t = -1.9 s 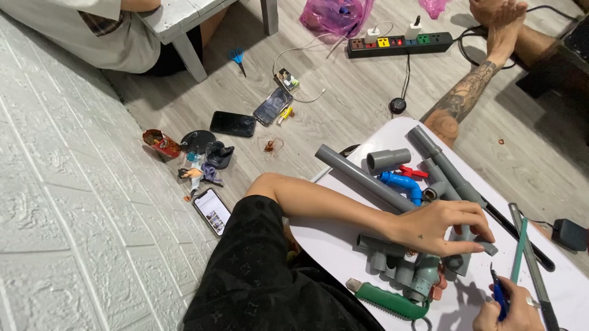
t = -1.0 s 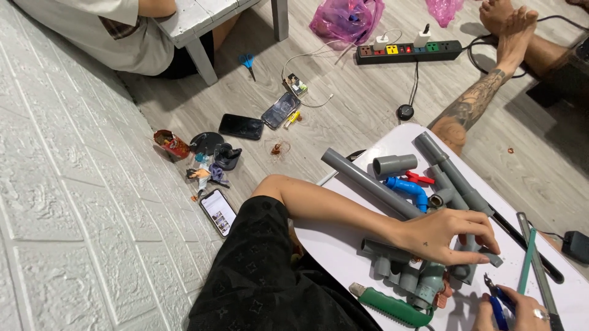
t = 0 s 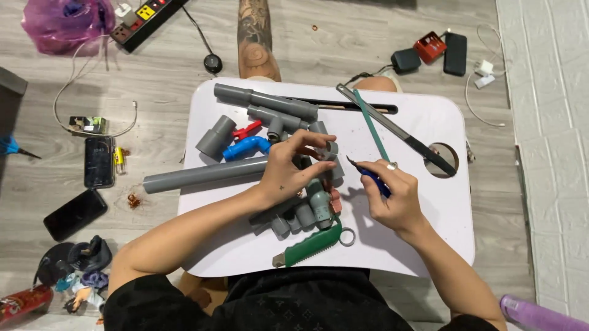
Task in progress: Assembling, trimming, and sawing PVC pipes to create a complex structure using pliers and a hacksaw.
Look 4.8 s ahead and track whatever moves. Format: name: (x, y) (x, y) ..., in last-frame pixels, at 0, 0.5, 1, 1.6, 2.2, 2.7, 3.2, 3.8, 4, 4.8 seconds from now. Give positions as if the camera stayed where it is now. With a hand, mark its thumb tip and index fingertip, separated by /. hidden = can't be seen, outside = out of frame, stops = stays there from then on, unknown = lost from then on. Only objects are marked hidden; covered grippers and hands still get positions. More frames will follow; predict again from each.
blue-handled cutting pliers: (371, 177) (374, 173) (370, 174) (368, 176) (370, 185) (365, 187) stops
short grey PVC pipe ring: (331, 151) (334, 150) (334, 150) (330, 148) (332, 159) (332, 163) stops
left hand: (336, 161)/(325, 145) (337, 157)/(338, 135) (337, 156)/(336, 134) (333, 157)/(329, 126) (337, 170)/(339, 143) (334, 171)/(340, 149) (335, 174)/(342, 153) (333, 177)/(342, 158) stops
right hand: (363, 172)/(355, 166) (377, 174)/(365, 159) (382, 159)/(377, 173) (369, 164)/(375, 178) (357, 182)/(356, 169) (352, 185)/(351, 173) (350, 185)/(349, 173) (347, 186)/(345, 176) stops

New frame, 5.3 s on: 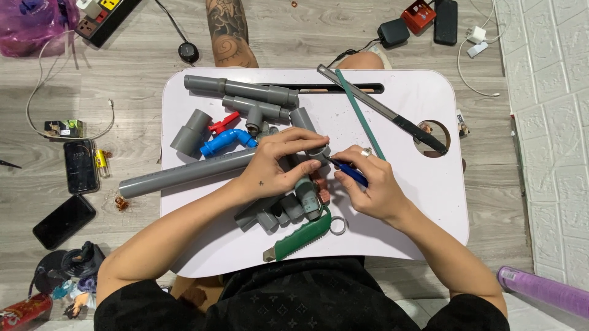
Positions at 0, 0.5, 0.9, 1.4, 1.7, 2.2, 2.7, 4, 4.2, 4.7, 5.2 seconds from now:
blue-handled cutting pliers: (348, 170) (348, 169) (350, 165) (354, 163) (353, 166) (353, 165) (353, 167) (366, 162) (355, 168) (341, 170) (340, 170)
short grey PVC pipe ring: (318, 152) (318, 150) (320, 147) (324, 146) (324, 147) (322, 147) (318, 148) (310, 142) (311, 151) (313, 157) (313, 157)
left hand: (319, 162)/(327, 143) (320, 162)/(327, 141) (322, 159)/(326, 137) (326, 157)/(334, 133) (324, 160)/(334, 137) (325, 158)/(331, 134) (322, 159)/(326, 135) (314, 156)/(315, 121) (315, 166)/(317, 134) (318, 170)/(318, 142) (319, 169)/(318, 141)

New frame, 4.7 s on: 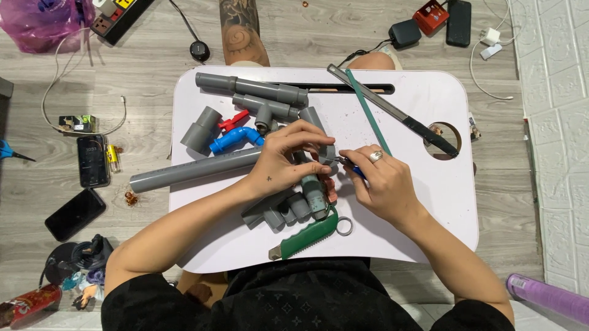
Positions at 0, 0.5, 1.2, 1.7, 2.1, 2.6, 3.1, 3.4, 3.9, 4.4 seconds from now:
right hand: (344, 162)/(345, 154) (344, 163)/(344, 159) (346, 163)/(346, 157) (348, 169)/(346, 166) (346, 169)/(346, 169) (348, 168)/(345, 163) (348, 167)/(344, 163) (345, 168)/(343, 163) (346, 166)/(343, 165) (347, 166)/(344, 168)

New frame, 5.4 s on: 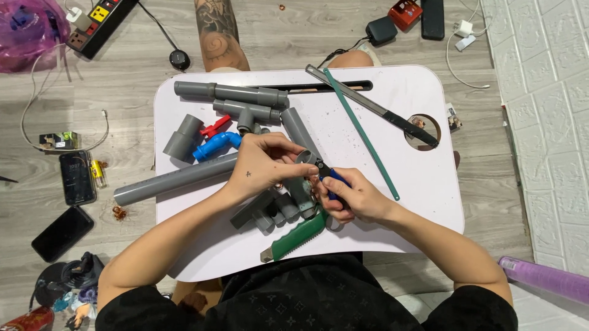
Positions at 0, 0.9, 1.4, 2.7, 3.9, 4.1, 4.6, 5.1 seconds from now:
blue-handled cutting pliers: (332, 180) (337, 173) (338, 174) (340, 164) (335, 161) (336, 161) (347, 163) (344, 156)
short grey PVC pipe ring: (306, 160) (311, 159) (310, 157) (287, 160) (256, 156) (256, 159) (258, 163) (260, 156)
left hand: (312, 170)/(305, 149) (313, 170)/(316, 145) (315, 168)/(316, 143) (315, 168)/(317, 163) (276, 162)/(279, 160) (276, 165)/(280, 164) (281, 175)/(281, 175) (288, 160)/(285, 161)
right hand: (327, 178)/(325, 195) (329, 169)/(327, 165) (331, 173)/(327, 166) (331, 166)/(329, 143) (327, 163)/(337, 149) (326, 165)/(336, 148) (333, 164)/(331, 148) (327, 164)/(332, 142)

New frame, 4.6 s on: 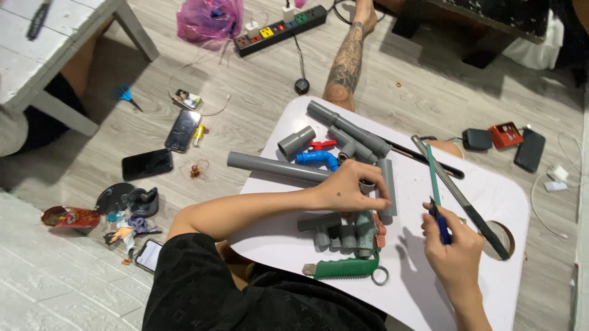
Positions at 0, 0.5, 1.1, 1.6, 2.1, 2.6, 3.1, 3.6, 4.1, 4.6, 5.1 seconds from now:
blue-handled cutting pliers: (440, 222) (439, 215) (426, 225) (419, 225) (420, 225) (429, 226) (507, 198) (459, 207) (470, 210) (450, 210) (435, 211)
short grey PVC pipe ring: (368, 186) (372, 182) (381, 193) (380, 192) (380, 194) (381, 193) (386, 194) (402, 199) (406, 186) (403, 174) (401, 171)
left hand: (384, 204)/(384, 204) (393, 195)/(392, 195) (406, 205)/(405, 205) (407, 207)/(406, 206) (407, 207)/(405, 208) (407, 205)/(405, 205) (403, 199)/(408, 203) (410, 211)/(418, 196) (407, 193)/(417, 173) (401, 181)/(408, 162) (384, 159)/(401, 156)
right hand: (426, 217)/(429, 204) (419, 215)/(433, 199) (411, 221)/(420, 196) (408, 223)/(412, 201) (409, 223)/(413, 200) (417, 220)/(416, 204) (523, 195)/(497, 188) (447, 200)/(453, 186) (458, 201)/(468, 186) (438, 205)/(448, 192) (423, 209)/(434, 197)

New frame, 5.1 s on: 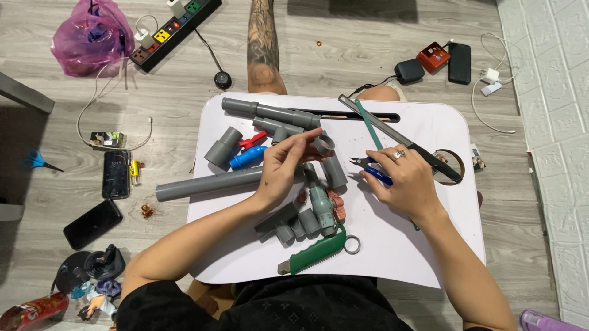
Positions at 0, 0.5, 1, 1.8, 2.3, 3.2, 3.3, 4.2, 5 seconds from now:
blue-handled cutting pliers: (374, 168) (376, 168) (379, 177) (379, 173) (380, 166) (385, 170) (385, 168) (383, 166) (378, 167)
short grey PVC pipe ring: (323, 144) (329, 159) (327, 172) (330, 175) (331, 175) (312, 173) (312, 173) (310, 170) (329, 173)
left hand: (301, 139)/(319, 129) (333, 166)/(331, 146) (329, 185)/(334, 156) (331, 188)/(336, 162) (332, 188)/(336, 170) (330, 184)/(335, 172) (329, 185)/(336, 173) (328, 181)/(335, 170) (331, 187)/(335, 168)
right hand: (362, 171)/(369, 154) (363, 168)/(371, 149) (369, 176)/(374, 158) (371, 172)/(375, 153) (374, 170)/(376, 152) (375, 173)/(385, 154) (376, 170)/(385, 154) (374, 168)/(385, 154) (370, 171)/(380, 156)

